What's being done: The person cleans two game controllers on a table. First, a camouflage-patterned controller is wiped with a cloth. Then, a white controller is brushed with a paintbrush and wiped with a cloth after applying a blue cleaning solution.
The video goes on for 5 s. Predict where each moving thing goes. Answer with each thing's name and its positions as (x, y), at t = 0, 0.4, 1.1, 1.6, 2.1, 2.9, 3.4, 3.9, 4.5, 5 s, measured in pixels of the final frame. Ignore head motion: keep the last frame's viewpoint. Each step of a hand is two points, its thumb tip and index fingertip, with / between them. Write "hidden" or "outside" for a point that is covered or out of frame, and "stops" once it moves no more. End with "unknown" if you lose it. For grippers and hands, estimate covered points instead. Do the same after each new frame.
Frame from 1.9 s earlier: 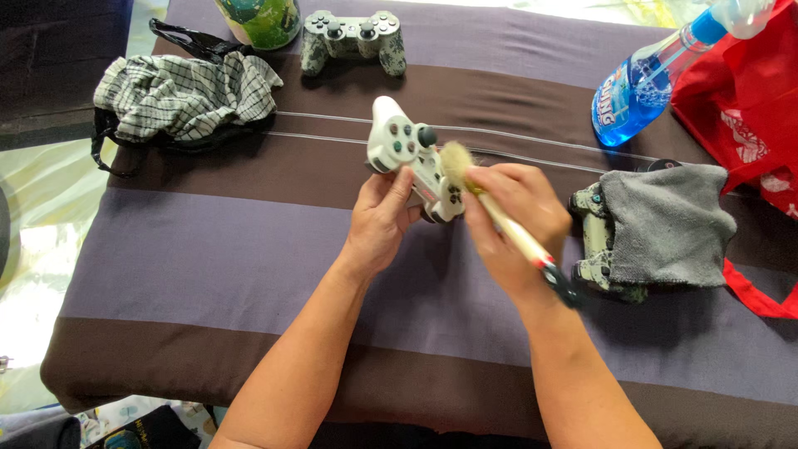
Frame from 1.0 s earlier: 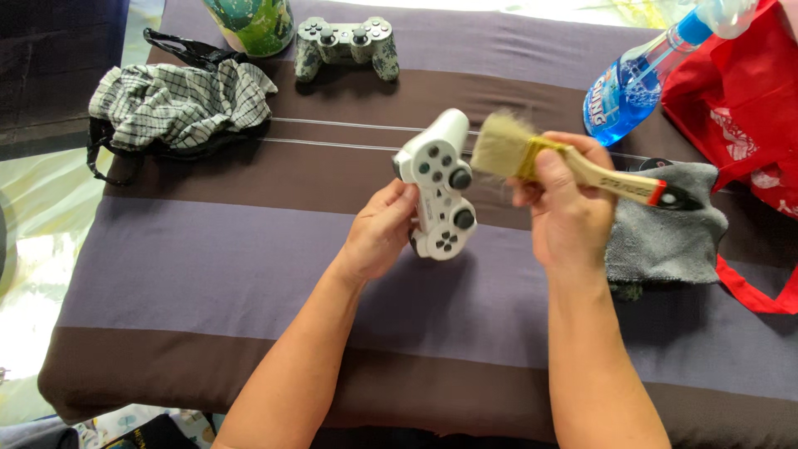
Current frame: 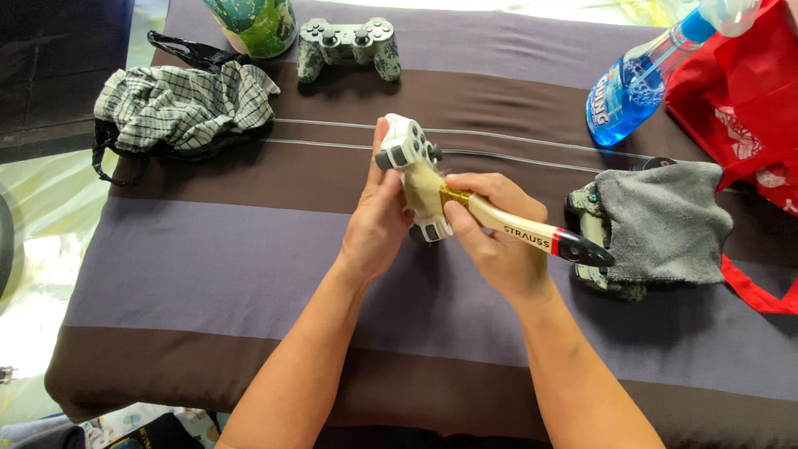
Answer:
white game controller: (413, 175) (408, 172) (389, 161) (375, 155) (372, 159) (421, 182) (418, 168) (425, 171) (449, 190) (417, 186)
wooden-handled paintbrush: (501, 222) (485, 238) (507, 218) (478, 261) (522, 217) (547, 193) (536, 197) (531, 191) (523, 206) (598, 198)
left hand: (395, 169)/(384, 125) (387, 169)/(363, 120) (380, 162)/(371, 129) (368, 161)/(317, 132) (349, 155)/(365, 139) (411, 181)/(429, 161) (400, 175)/(414, 155) (404, 173)/(420, 161) (455, 247)/(453, 181) (439, 224)/(419, 155)
right hand: (456, 202)/(456, 181) (438, 229)/(435, 210) (461, 201)/(464, 177) (433, 224)/(435, 206) (477, 199)/(478, 178) (510, 187)/(511, 166) (490, 202)/(488, 183) (510, 183)/(497, 173) (487, 206)/(484, 188) (550, 175)/(562, 158)

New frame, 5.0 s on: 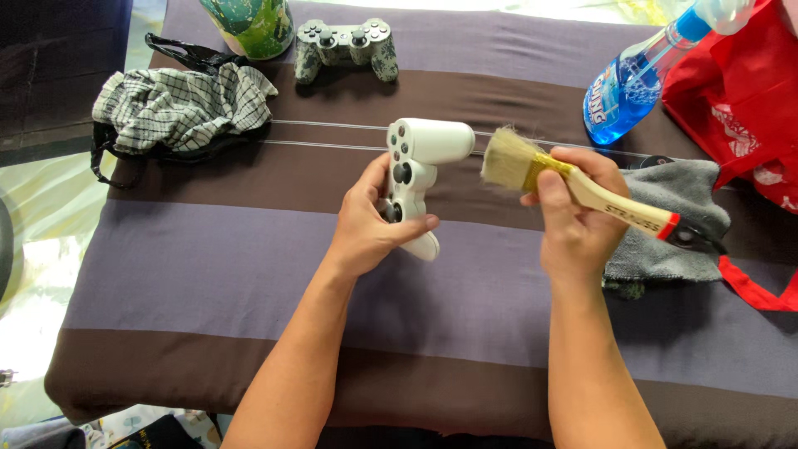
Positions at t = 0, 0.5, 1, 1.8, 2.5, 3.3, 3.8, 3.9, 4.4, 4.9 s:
white game controller: (415, 185) (430, 187) (448, 193) (409, 182) (417, 186) (392, 162) (377, 151) (377, 156) (406, 168) (418, 175)
wooden-handled paintbrush: (596, 195) (555, 200) (558, 189) (557, 199) (500, 226) (432, 266) (533, 206) (520, 205) (558, 198) (603, 186)
left hand: (437, 223)/(417, 153) (435, 221)/(422, 148) (438, 222)/(439, 162) (408, 192)/(420, 166) (389, 169)/(431, 181) (382, 163)/(377, 136) (362, 159)/(386, 137) (358, 156)/(394, 135) (393, 171)/(413, 148) (400, 176)/(415, 143)
right hand: (547, 172)/(559, 154) (502, 185)/(516, 164) (499, 178)/(509, 159) (493, 182)/(509, 163) (457, 200)/(464, 177) (416, 253)/(399, 236) (479, 204)/(475, 183) (470, 204)/(466, 184) (502, 180)/(510, 157) (559, 162)/(563, 144)

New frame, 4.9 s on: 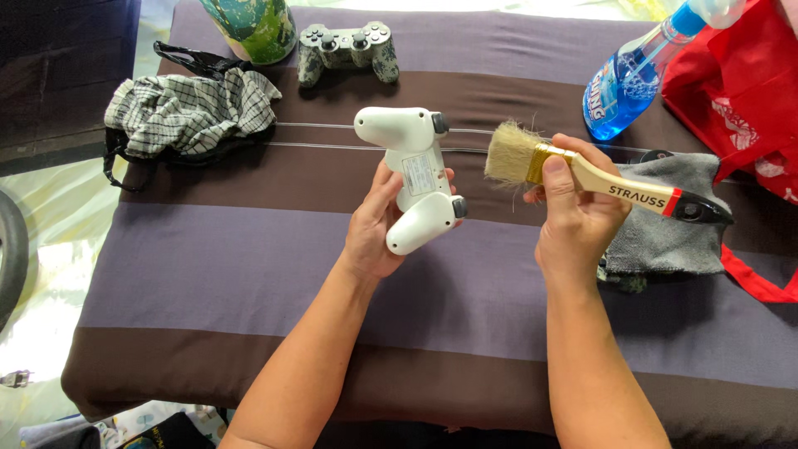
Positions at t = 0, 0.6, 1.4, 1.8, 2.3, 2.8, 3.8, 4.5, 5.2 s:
white game controller: (418, 175) (419, 191) (406, 193) (410, 183) (400, 184) (394, 183) (385, 173) (410, 182) (411, 193)
wooden-handled paintbrush: (601, 181) (536, 187) (503, 225) (551, 135) (507, 207) (529, 208) (506, 277) (518, 168) (561, 115)
left hand: (400, 175)/(414, 143) (429, 194)/(404, 140) (406, 182)/(404, 147) (424, 193)/(406, 144) (393, 176)/(382, 140) (381, 172)/(392, 156) (364, 168)/(391, 159) (387, 179)/(422, 160) (379, 181)/(430, 178)
right hand: (556, 158)/(560, 141) (483, 177)/(487, 149) (453, 231)/(447, 220) (486, 136)/(485, 124) (445, 184)/(451, 161) (467, 200)/(470, 177) (442, 278)/(445, 256) (459, 176)/(460, 163) (494, 99)/(499, 89)

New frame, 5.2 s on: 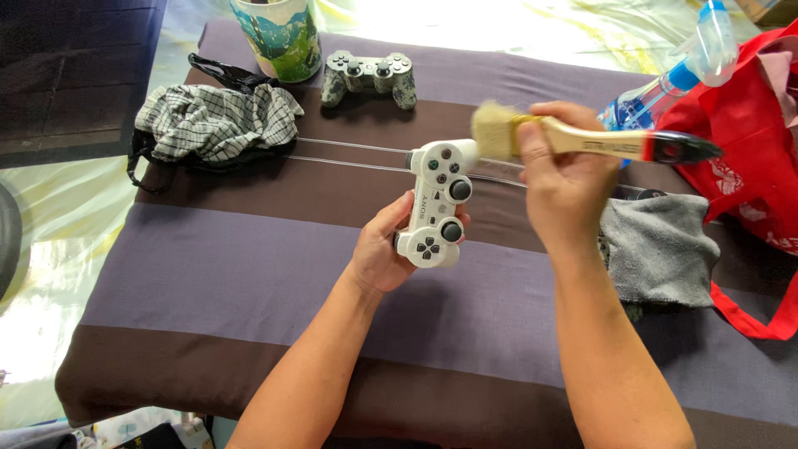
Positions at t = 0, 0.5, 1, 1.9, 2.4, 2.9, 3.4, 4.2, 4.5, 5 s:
white game controller: (436, 202) (431, 194) (422, 191) (415, 190) (401, 178) (411, 192) (444, 194) (461, 201) (464, 203) (450, 205)
wooden-handled paintbrush: (589, 141) (573, 166) (494, 235) (438, 291) (513, 274) (561, 273) (613, 199) (611, 210) (611, 230) (640, 200)
left hand: (408, 188)/(454, 190) (424, 195)/(427, 161) (418, 184)/(387, 145) (417, 186)/(414, 173) (393, 174)/(397, 163) (397, 175)/(414, 169) (422, 174)/(455, 175) (430, 184)/(470, 194) (445, 193)/(472, 200) (465, 215)/(454, 175)
right hand: (527, 122)/(532, 113) (503, 144)/(517, 120) (454, 236)/(444, 213) (432, 278)/(412, 268) (464, 253)/(468, 234) (496, 263)/(493, 247) (553, 189)/(561, 173) (554, 199)/(558, 186) (541, 204)/(552, 196) (589, 187)/(589, 181)

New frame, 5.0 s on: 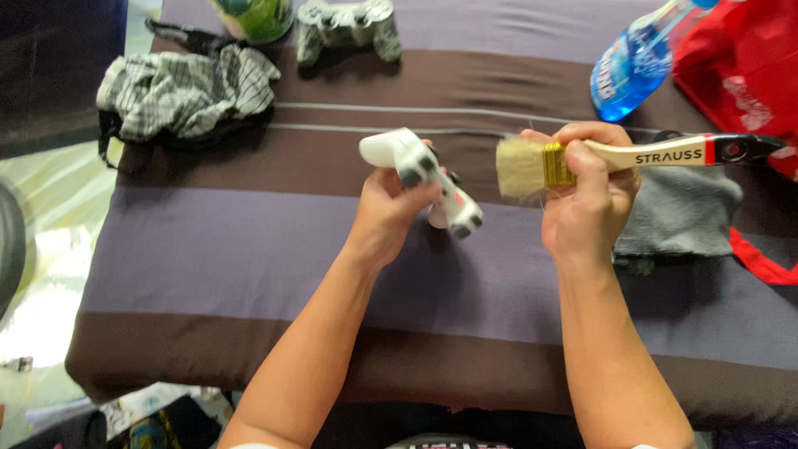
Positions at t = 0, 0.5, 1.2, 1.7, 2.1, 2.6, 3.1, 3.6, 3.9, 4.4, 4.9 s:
white game controller: (426, 180) (415, 157) (420, 157) (425, 168) (439, 157) (449, 174) (419, 169) (412, 170) (410, 172) (404, 149) (402, 146)
wooden-handled paintbrush: (630, 157) (497, 167) (480, 185) (592, 145) (609, 87) (587, 29) (606, 65) (515, 138) (520, 134) (428, 215) (439, 267)
left hand: (441, 189)/(429, 146) (417, 162)/(412, 143) (407, 159)/(410, 150) (429, 175)/(419, 145) (446, 190)/(433, 136) (440, 197)/(449, 158) (391, 163)/(431, 145) (385, 163)/(418, 156) (380, 161)/(417, 154) (386, 154)/(413, 141) (382, 150)/(405, 131)
right hand: (572, 147)/(572, 140) (458, 184)/(469, 157) (436, 197)/(461, 162) (574, 132)/(539, 146) (573, 84)/(552, 86) (538, 36)/(527, 43) (560, 55)/(545, 52) (492, 146)/(485, 129) (498, 141)/(488, 127) (413, 211)/(405, 188) (417, 263)/(409, 237)

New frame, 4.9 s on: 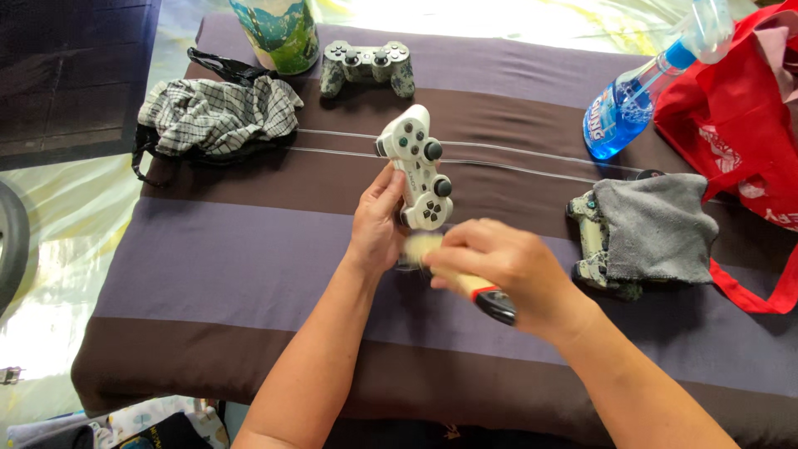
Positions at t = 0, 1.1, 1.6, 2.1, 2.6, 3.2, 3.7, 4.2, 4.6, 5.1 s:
white game controller: (416, 170) (422, 176) (459, 221) (446, 233) (446, 187) (450, 180) stops
wooden-handled paintbrush: (459, 277) (572, 246) (636, 193) (551, 211) (561, 210) stops
gray cloth with yellow underside: (655, 229) (655, 229) (655, 229) (655, 229) (688, 210) (704, 183) (470, 292) (470, 289) (495, 306) (485, 281)
left hand: (398, 172)/(419, 155) (399, 172)/(430, 165) (445, 208)/(468, 206) (448, 220)/(458, 223) (442, 175)/(452, 172) (500, 167)/(502, 132) (440, 271)/(436, 246) (442, 276)/(397, 219) (464, 270)/(463, 235) (446, 241)/(446, 218)
right hand: (433, 275)/(428, 250) (512, 234)/(514, 211) (580, 173)/(580, 164) (530, 212)/(559, 207) (581, 225)/(643, 173) (714, 179)/(707, 158) (510, 270)/(511, 238) (490, 260)/(492, 250) (522, 253)/(511, 248) (507, 250)/(506, 229)

